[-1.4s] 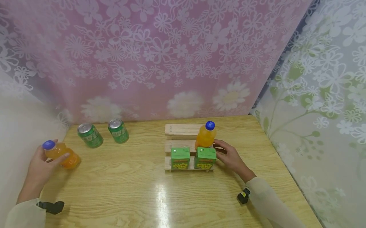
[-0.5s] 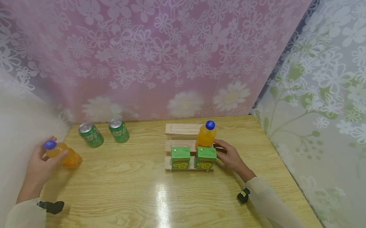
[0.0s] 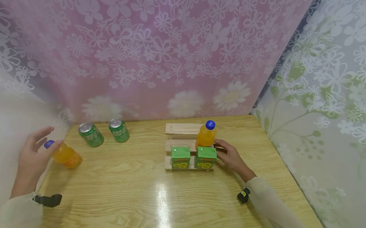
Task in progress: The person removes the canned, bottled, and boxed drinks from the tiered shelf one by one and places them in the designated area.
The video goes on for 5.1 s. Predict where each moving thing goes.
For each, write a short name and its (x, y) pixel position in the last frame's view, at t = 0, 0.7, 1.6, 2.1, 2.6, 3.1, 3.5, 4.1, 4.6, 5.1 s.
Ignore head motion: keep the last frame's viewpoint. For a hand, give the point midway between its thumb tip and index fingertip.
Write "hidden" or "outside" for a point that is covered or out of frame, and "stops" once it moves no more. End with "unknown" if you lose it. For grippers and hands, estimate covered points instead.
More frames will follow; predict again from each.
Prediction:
left hand: (62, 133) (96, 127) (149, 125) (165, 124) (184, 125) (200, 127) (208, 129) (214, 131) stops

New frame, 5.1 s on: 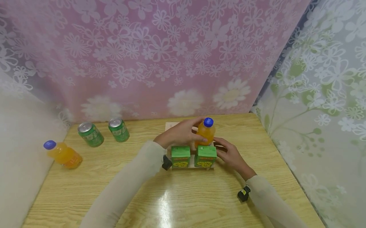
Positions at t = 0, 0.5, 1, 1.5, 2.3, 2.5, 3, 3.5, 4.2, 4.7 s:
orange drink bottle with blue cap: (205, 133) (202, 129) (193, 125) (178, 124) (151, 125) (145, 127) (132, 131) (116, 136) (103, 143) (100, 145)
left hand: (214, 129) (210, 123) (201, 120) (185, 118) (157, 118) (151, 120) (137, 124) (120, 129) (107, 136) (104, 137)

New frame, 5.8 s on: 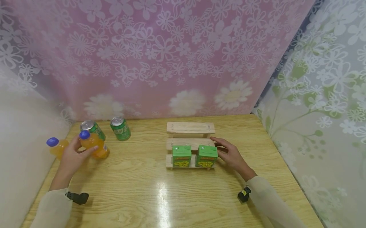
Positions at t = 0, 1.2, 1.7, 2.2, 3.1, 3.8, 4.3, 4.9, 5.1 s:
left hand: (98, 138) (98, 133) (100, 127) (110, 123) (158, 134) (181, 147) (190, 152) stops

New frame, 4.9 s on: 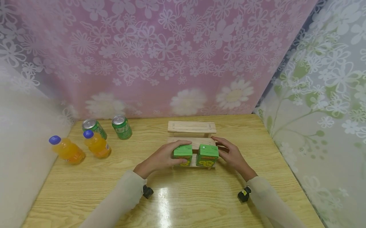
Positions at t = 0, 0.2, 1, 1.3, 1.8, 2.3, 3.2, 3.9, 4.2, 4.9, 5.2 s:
green drink carton: (182, 155) (182, 155) (168, 153) (157, 149) (139, 144) (129, 142) (123, 140) stops
left hand: (193, 152) (193, 152) (179, 147) (167, 144) (148, 137) (137, 134) (128, 132) (127, 134) (127, 135) (127, 133) (132, 131)

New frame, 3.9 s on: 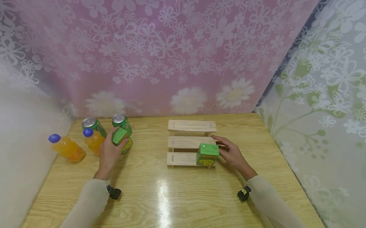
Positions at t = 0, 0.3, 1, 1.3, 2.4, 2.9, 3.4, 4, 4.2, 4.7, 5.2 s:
left hand: (127, 133) (127, 133) (127, 131) (132, 129) (173, 140) (191, 148) (205, 150) (216, 153) (217, 153) (218, 153) (214, 153)

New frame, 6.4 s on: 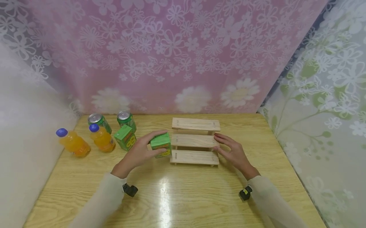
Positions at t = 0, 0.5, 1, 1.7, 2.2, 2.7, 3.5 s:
green drink carton: (161, 145) (139, 146) (113, 152) (91, 154) (86, 155) stops
left hand: (171, 141) (148, 141) (120, 145) (96, 146) (91, 147) (92, 148) (89, 147)

